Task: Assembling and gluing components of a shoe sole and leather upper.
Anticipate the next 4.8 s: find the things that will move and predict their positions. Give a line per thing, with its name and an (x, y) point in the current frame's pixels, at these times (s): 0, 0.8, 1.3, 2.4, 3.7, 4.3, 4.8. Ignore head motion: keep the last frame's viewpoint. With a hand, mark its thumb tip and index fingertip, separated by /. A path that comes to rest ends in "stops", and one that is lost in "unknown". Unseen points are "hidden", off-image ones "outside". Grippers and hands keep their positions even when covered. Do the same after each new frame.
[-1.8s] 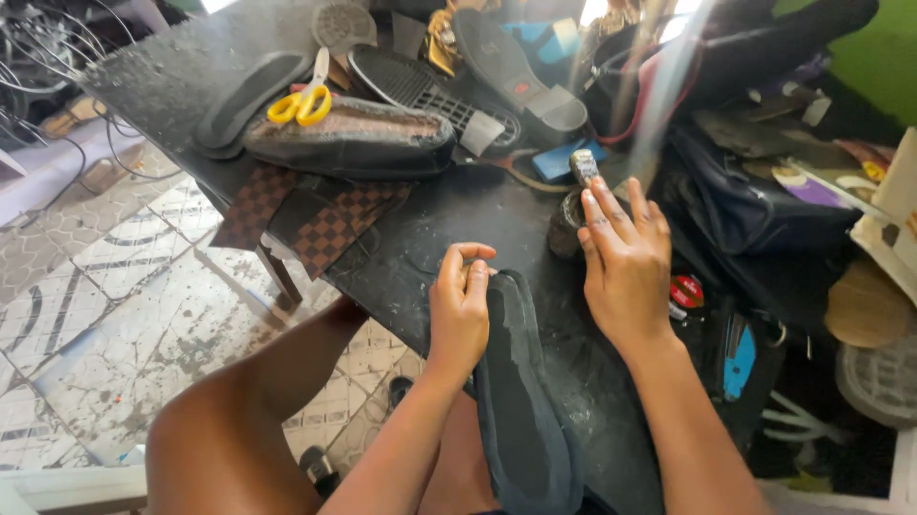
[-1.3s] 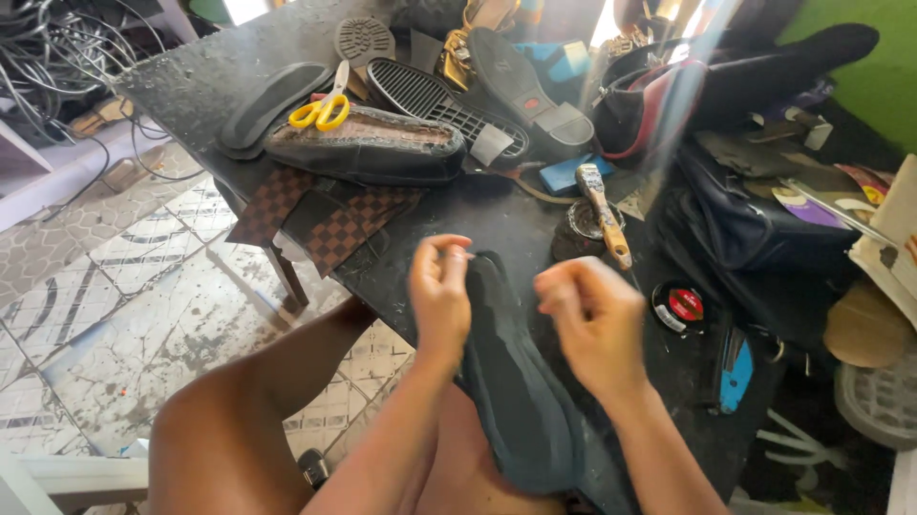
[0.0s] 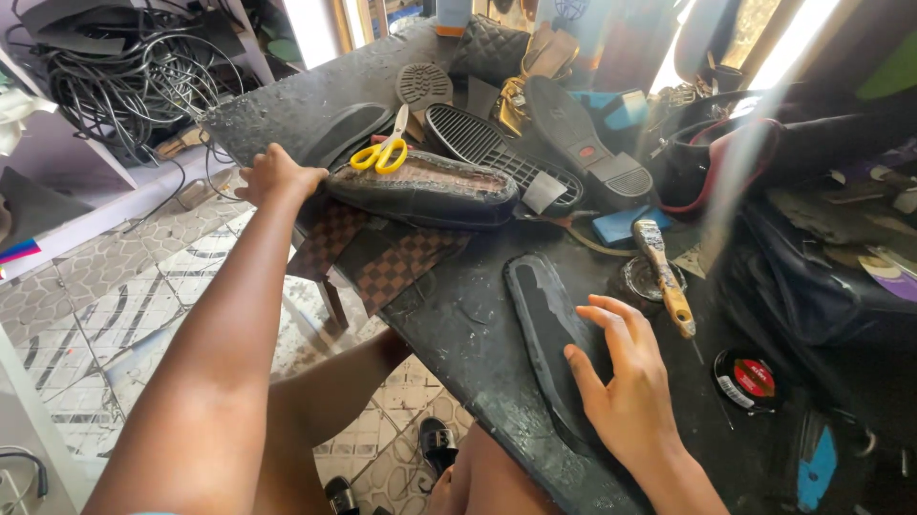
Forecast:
black insole with glued edge: (556, 348) (537, 387) stops
black insole with glued edge: (332, 143) (475, 439) outside outside outside outside outside
left hand: (326, 174)/(278, 153) (365, 400)/(384, 358) (379, 489)/(405, 460) (624, 484)/(611, 458) (648, 511)/(641, 482) (653, 505)/(653, 489) (653, 507)/(661, 506)
right hand: (573, 350)/(585, 310) (754, 356)/(679, 331) (575, 396)/(585, 381) (659, 491)/(653, 467) outside/(693, 503) outside/(694, 498) outside

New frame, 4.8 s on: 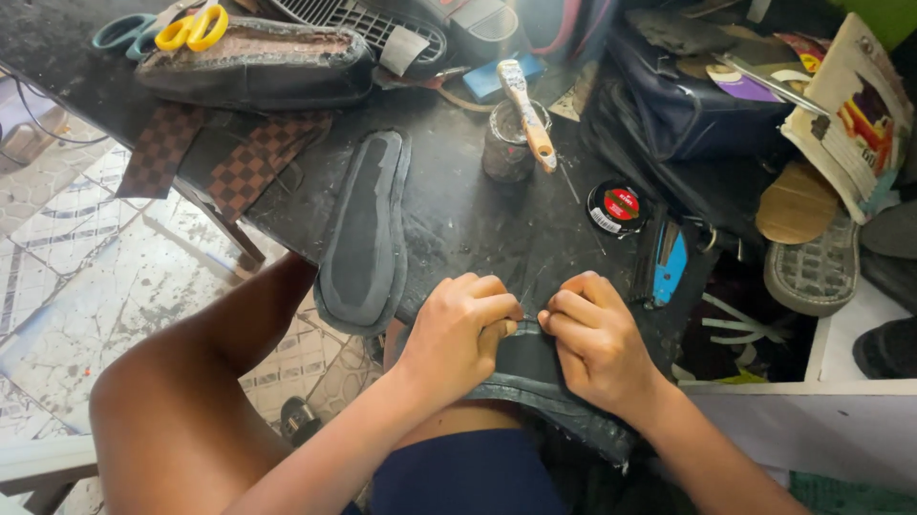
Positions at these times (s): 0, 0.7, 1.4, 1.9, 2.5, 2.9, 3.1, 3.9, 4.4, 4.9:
black insole with glued edge: (521, 363) (522, 362) (505, 364) (500, 363) (501, 366) (496, 366) (496, 368) (501, 357) (505, 354) (505, 350)
left hand: (509, 327)/(514, 324) (498, 355)/(510, 338) (491, 336)/(486, 320) (475, 315)/(481, 316) (475, 362)/(488, 340) (454, 340)/(473, 326) (449, 346)/(435, 314) (469, 345)/(468, 322) (475, 328)/(475, 304) (475, 319)/(476, 298)
right hand: (550, 330)/(545, 324) (545, 326)/(528, 309) (522, 345)/(521, 314) (509, 357)/(513, 319) (509, 364)/(511, 324) (510, 368)/(500, 336) (514, 364)/(509, 332) (511, 345)/(504, 309) (510, 337)/(486, 306) (524, 338)/(477, 318)

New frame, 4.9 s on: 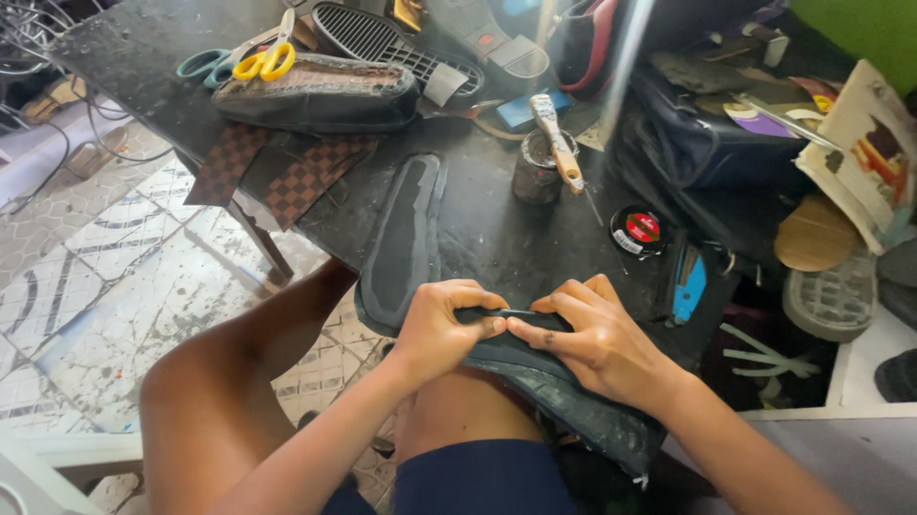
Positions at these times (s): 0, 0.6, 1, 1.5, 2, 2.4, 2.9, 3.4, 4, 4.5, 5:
black insole with glued edge: (530, 356) (532, 364) (535, 371) (539, 371) (541, 374) (545, 380) (563, 375) (559, 374) (546, 382) (536, 375) (524, 369)
left hand: (502, 326)/(504, 308) (500, 324)/(502, 313) (494, 343)/(501, 333) (495, 344)/(490, 312) (482, 334)/(465, 279) (499, 341)/(506, 319) (519, 293)/(523, 280) (522, 297)/(527, 288) (516, 281)/(521, 278) stops
right hand: (549, 346)/(506, 324) (536, 349)/(517, 319) (534, 347)/(518, 323) (532, 344)/(518, 320) (514, 362)/(528, 319) (520, 351)/(516, 315) (533, 309)/(530, 275) (533, 303)/(534, 285) (526, 295)/(525, 278) (528, 286)/(528, 280) (516, 292)/(518, 281)

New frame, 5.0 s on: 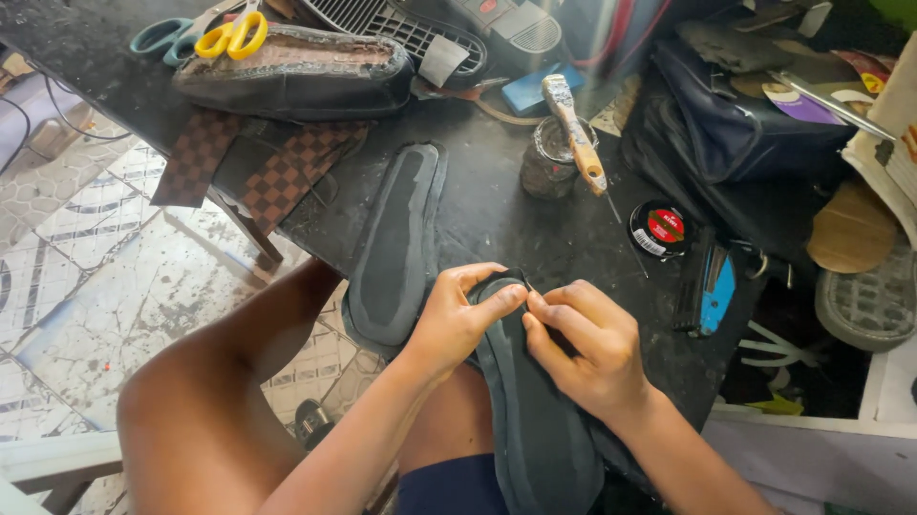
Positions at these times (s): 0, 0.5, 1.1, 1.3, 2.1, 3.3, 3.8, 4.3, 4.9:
black insole with glued edge: (539, 399) (543, 394) (538, 399) (547, 400) (530, 405) (550, 383) (539, 383) (550, 381) (551, 376)
left hand: (522, 292)/(525, 293) (516, 284)/(518, 290) (510, 282)/(516, 283) (512, 280)/(519, 288) (531, 293)/(529, 286) (535, 276)/(537, 280) (516, 266)/(520, 275) stops
right hand: (529, 312)/(533, 301) (542, 319)/(545, 293) (531, 327)/(527, 304) (542, 320)/(546, 277) (551, 302)/(548, 284) (549, 280)/(558, 269) (530, 303)/(529, 273) (553, 284)/(553, 267) (550, 288)/(557, 264)

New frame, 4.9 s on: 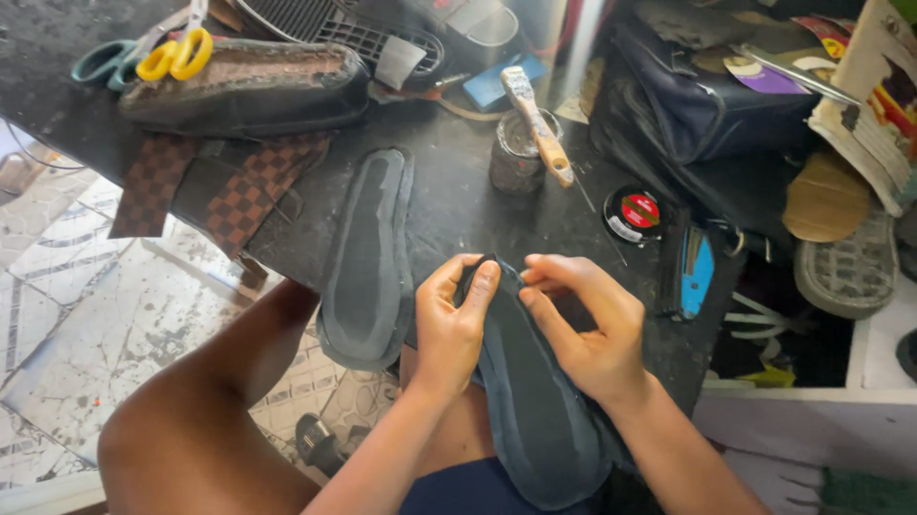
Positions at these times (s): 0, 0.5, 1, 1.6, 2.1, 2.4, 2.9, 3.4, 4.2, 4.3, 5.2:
black insole with glued edge: (532, 385) (522, 410) (545, 401) (542, 386) (543, 387) (547, 384) (545, 387) (525, 350) (536, 376) (539, 378) (527, 392)
left hand: (492, 267)/(499, 275) (506, 272)/(507, 274) (551, 286)/(554, 271) (541, 274)/(549, 272) (535, 271)/(542, 268) (538, 274)/(543, 271) (537, 273)/(539, 270) (438, 232)/(514, 255) (472, 356)/(469, 319) (480, 357)/(477, 322) (528, 372)/(523, 348)
right hand: (524, 294)/(528, 269) (526, 305)/(537, 299) (571, 284)/(582, 273) (564, 283)/(570, 272) (555, 270)/(566, 267) (561, 268)/(568, 266) (561, 266)/(569, 266) (630, 265)/(626, 231) (586, 364)/(583, 342) (575, 377)/(571, 357) (550, 380)/(552, 359)

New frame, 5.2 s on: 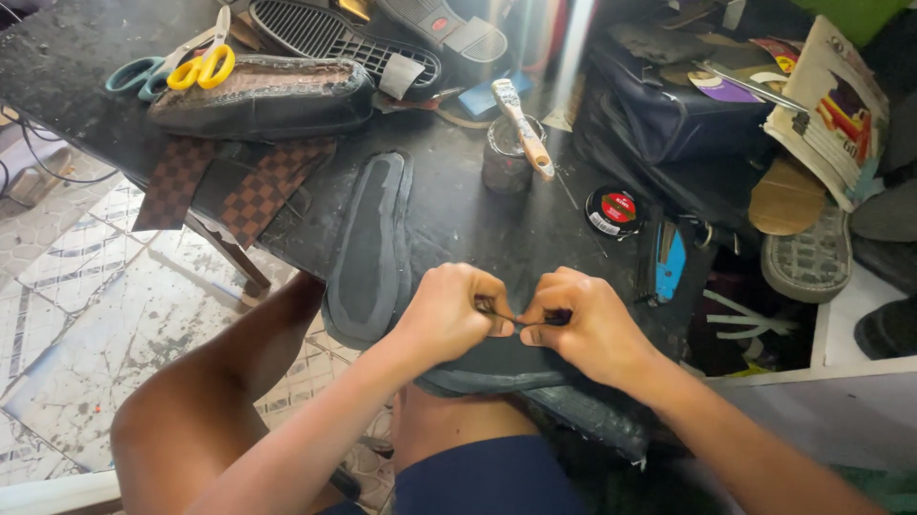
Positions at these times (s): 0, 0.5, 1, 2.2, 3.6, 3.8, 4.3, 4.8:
black insole with glued edge: (504, 355) (498, 370) (499, 375) (506, 361) (508, 361) (510, 363) (519, 368) (524, 363)
left hand: (506, 337)/(502, 316) (499, 343)/(498, 343) (481, 367)/(505, 349) (545, 377)/(549, 335) (543, 374)/(555, 348) (532, 384)/(540, 366) (568, 371)/(581, 335) (572, 368)/(585, 339)
right hand: (525, 343)/(527, 324) (518, 373)/(518, 352) (519, 423)/(524, 357) (561, 373)/(566, 340) (588, 388)/(572, 358) (598, 401)/(577, 368) (606, 357)/(606, 335) (615, 349)/(613, 340)

